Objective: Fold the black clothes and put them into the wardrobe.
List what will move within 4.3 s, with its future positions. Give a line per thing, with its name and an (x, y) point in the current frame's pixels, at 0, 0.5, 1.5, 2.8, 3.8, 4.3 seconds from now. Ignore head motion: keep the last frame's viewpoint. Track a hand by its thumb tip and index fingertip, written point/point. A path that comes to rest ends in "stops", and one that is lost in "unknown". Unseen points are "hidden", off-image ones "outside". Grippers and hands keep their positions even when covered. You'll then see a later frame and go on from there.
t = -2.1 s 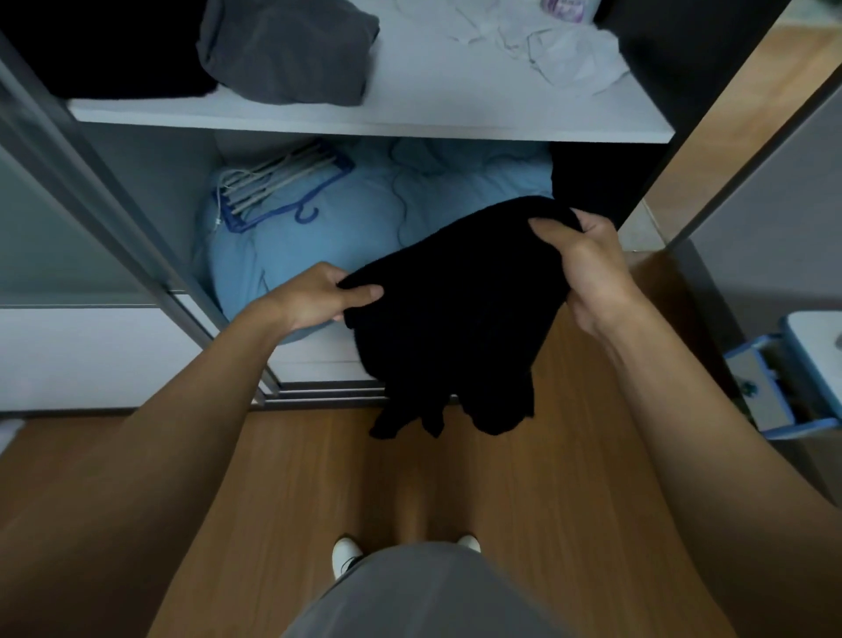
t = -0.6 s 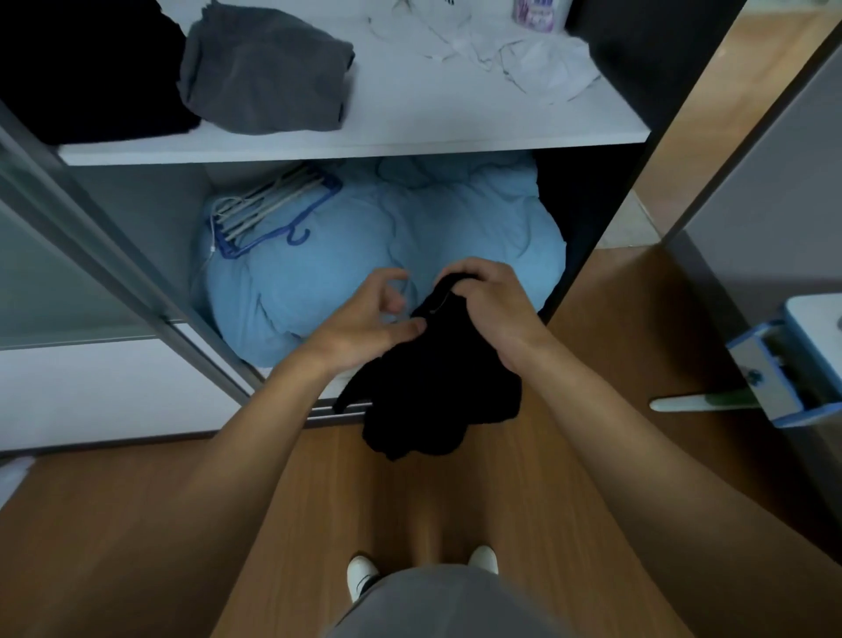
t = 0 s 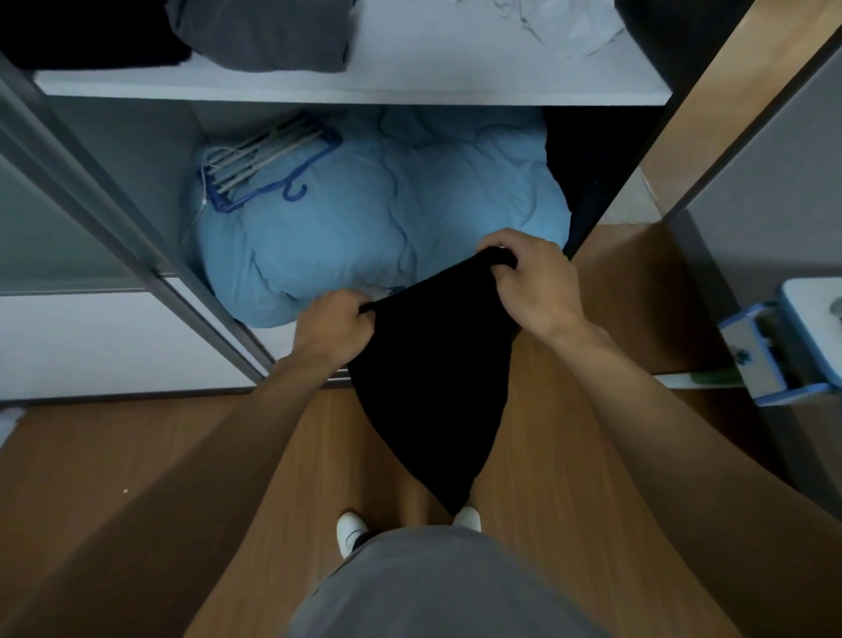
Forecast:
black shirt: (437, 371) (404, 347) (406, 368) (408, 386) (415, 373) (427, 385)
left hand: (366, 310)/(371, 319) (304, 301)/(319, 299) (305, 313)/(292, 332) (409, 283)/(409, 320) (428, 293)/(446, 298) (408, 335)/(418, 339)
right hand: (503, 264)/(472, 251) (517, 315)/(499, 322) (515, 299)/(508, 307) (426, 308)/(415, 326) (431, 303)/(438, 303) (441, 280)/(483, 300)

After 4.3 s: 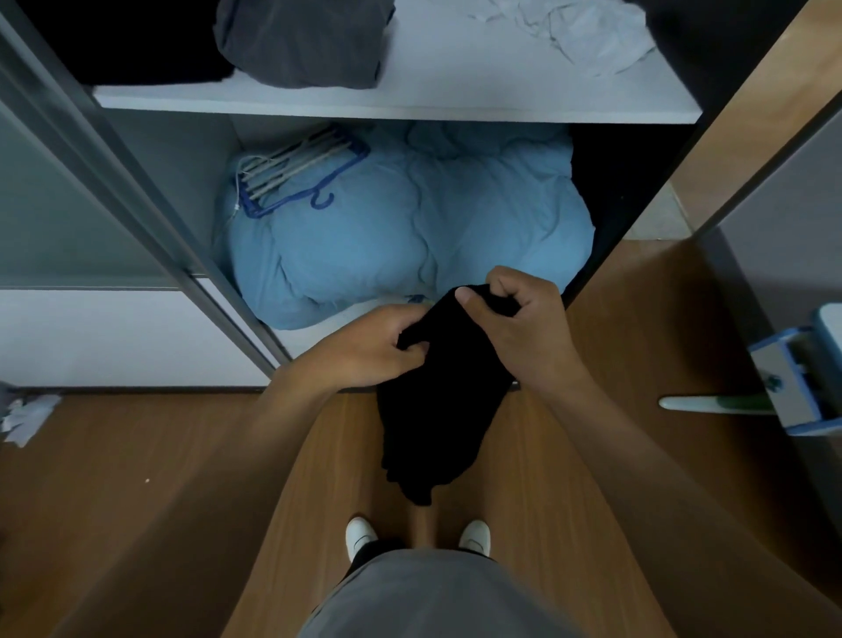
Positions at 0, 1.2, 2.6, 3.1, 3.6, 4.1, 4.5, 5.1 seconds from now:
black shirt: (441, 395) (440, 413) (406, 379) (426, 381) (433, 400) (428, 413) (422, 407) (427, 380)
left hand: (425, 344)/(434, 349) (431, 349)/(439, 340) (355, 337)/(370, 342) (362, 347)/(361, 361) (341, 400)/(354, 400) (307, 366)/(327, 364) (343, 361)/(351, 361) (370, 344)/(389, 345)
right hand: (459, 293)/(499, 315) (452, 341)/(479, 354) (465, 335)/(453, 340) (415, 319)/(437, 334) (428, 345)/(416, 336) (436, 376)/(416, 375) (402, 369)/(383, 358) (413, 319)/(406, 309)

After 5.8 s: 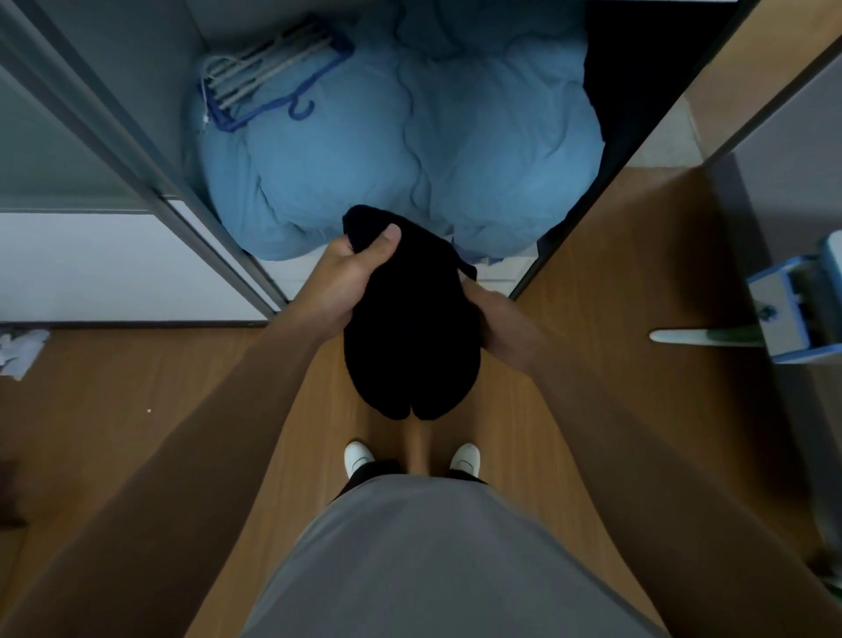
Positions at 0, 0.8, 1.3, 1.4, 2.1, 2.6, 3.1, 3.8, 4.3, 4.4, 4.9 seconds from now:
black shirt: (412, 316) (417, 328) (436, 310) (435, 311) (415, 309) (413, 294) (400, 296) (422, 296) (431, 288) (428, 281) (380, 262)
left hand: (398, 226)/(411, 243) (385, 264)/(405, 280) (379, 282)/(392, 292) (400, 285)/(409, 308) (370, 284)/(391, 286) (375, 232)/(380, 235) (380, 249)/(382, 234) (376, 267)/(351, 224) (367, 277)/(398, 291) (372, 282)/(399, 292) (347, 221)/(349, 222)
right hand: (447, 267)/(429, 285) (432, 264)/(438, 268) (449, 272)/(450, 262) (457, 266)/(457, 265) (450, 265)/(443, 260) (465, 252)/(474, 234) (437, 297)/(440, 259) (449, 247)/(439, 237) (474, 214)/(458, 226) (471, 210)/(455, 221) (419, 273)/(411, 257)

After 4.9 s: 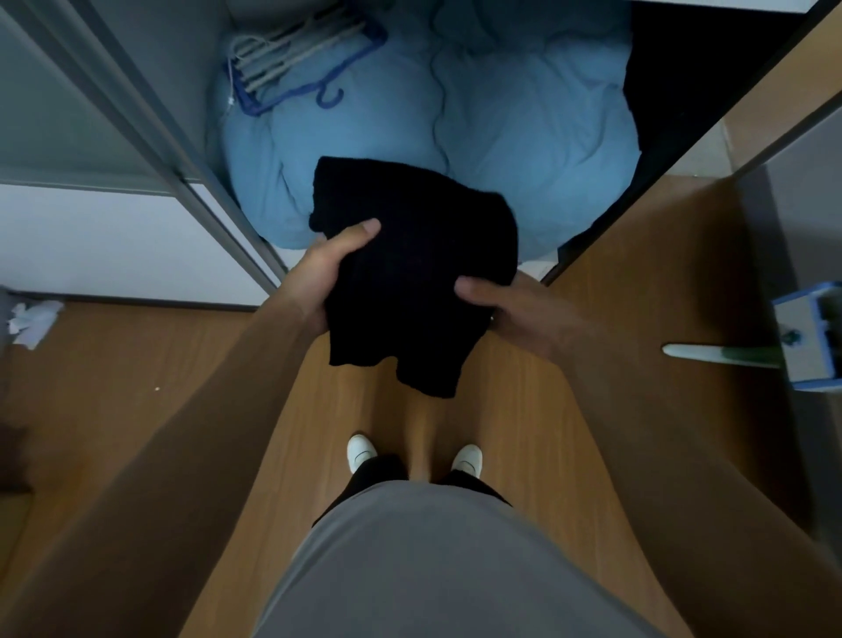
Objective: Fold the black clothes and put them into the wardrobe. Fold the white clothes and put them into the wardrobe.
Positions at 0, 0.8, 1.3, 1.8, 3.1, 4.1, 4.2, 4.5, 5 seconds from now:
black shirt: (410, 270) outside outside outside outside stops
white shirt with black lettering: hidden outside outside outside outside outside (485, 57) (431, 149) (493, 179)
left hand: (381, 227)/(380, 226) (215, 37)/outside outside outside outside (531, 51)/(506, 66) (484, 132)/(472, 139) (402, 133)/(402, 152) (476, 129)/(473, 157)
right hand: (451, 286)/(442, 267) (381, 55)/(366, 1) outside outside outside (574, 4)/(563, 16) (532, 52)/(534, 56) (460, 152)/(462, 166) (492, 187)/(481, 176)

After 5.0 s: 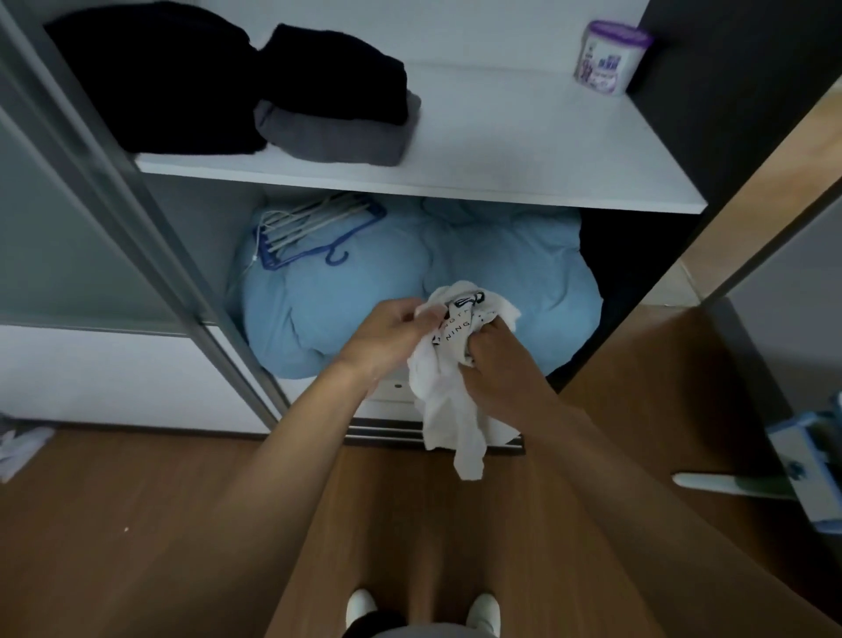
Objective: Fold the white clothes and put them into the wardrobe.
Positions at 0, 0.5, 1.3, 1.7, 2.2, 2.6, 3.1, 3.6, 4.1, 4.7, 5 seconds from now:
white shirt with black lettering: (450, 368) (503, 415) (493, 399) (463, 381) (468, 414) (474, 420) (472, 435) (474, 439) (474, 441) (474, 436) (479, 427)
left hand: (446, 308)/(446, 327) (477, 277)/(469, 313) (472, 260)/(450, 299) (433, 268)/(416, 306) (360, 307)/(351, 340) (417, 384)/(395, 390) (372, 337)/(368, 350) (352, 357)/(355, 347) (403, 406)/(386, 378) (401, 374)/(384, 384) (449, 345)/(427, 378)
right hand: (464, 349)/(455, 338) (485, 353)/(482, 343) (488, 307)/(468, 315) (495, 342)/(509, 359) (508, 358)/(518, 379) (541, 325)/(540, 348) (514, 353)/(532, 380) (551, 337)/(547, 351) (553, 349)/(564, 376) (547, 356)/(556, 364) (502, 361)/(504, 366)

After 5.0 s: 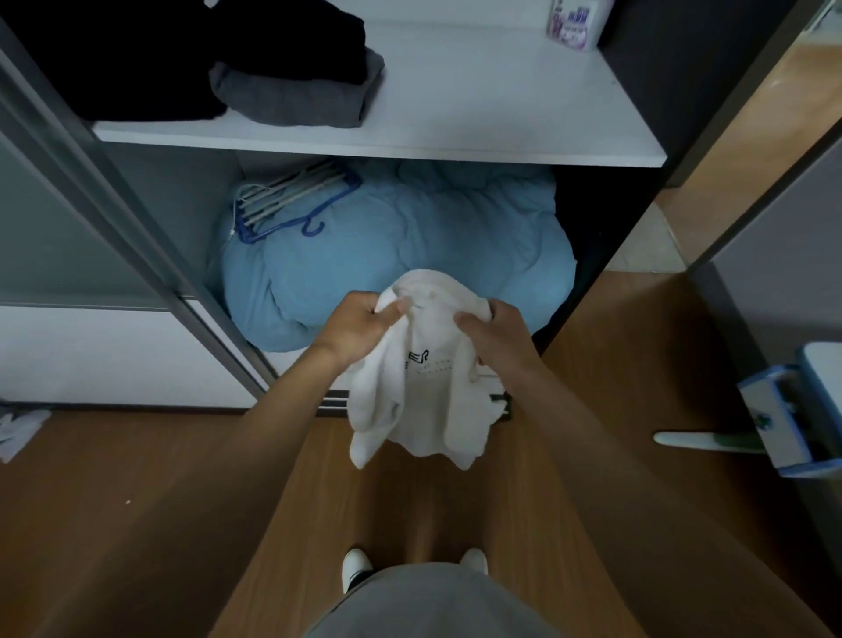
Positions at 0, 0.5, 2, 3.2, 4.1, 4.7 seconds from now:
white shirt with black lettering: (424, 368) (432, 367) (441, 383) (408, 386) (401, 376) (439, 390)
left hand: (407, 300)/(387, 333) (440, 325)/(443, 316) (411, 339)/(410, 313) (332, 340)/(349, 338) (326, 323)/(344, 319) (353, 303)/(371, 301)
right hand: (458, 314)/(462, 319) (448, 304)/(435, 315) (417, 296)/(421, 295) (418, 324)/(439, 310) (493, 333)/(483, 351) (431, 339)/(446, 356)

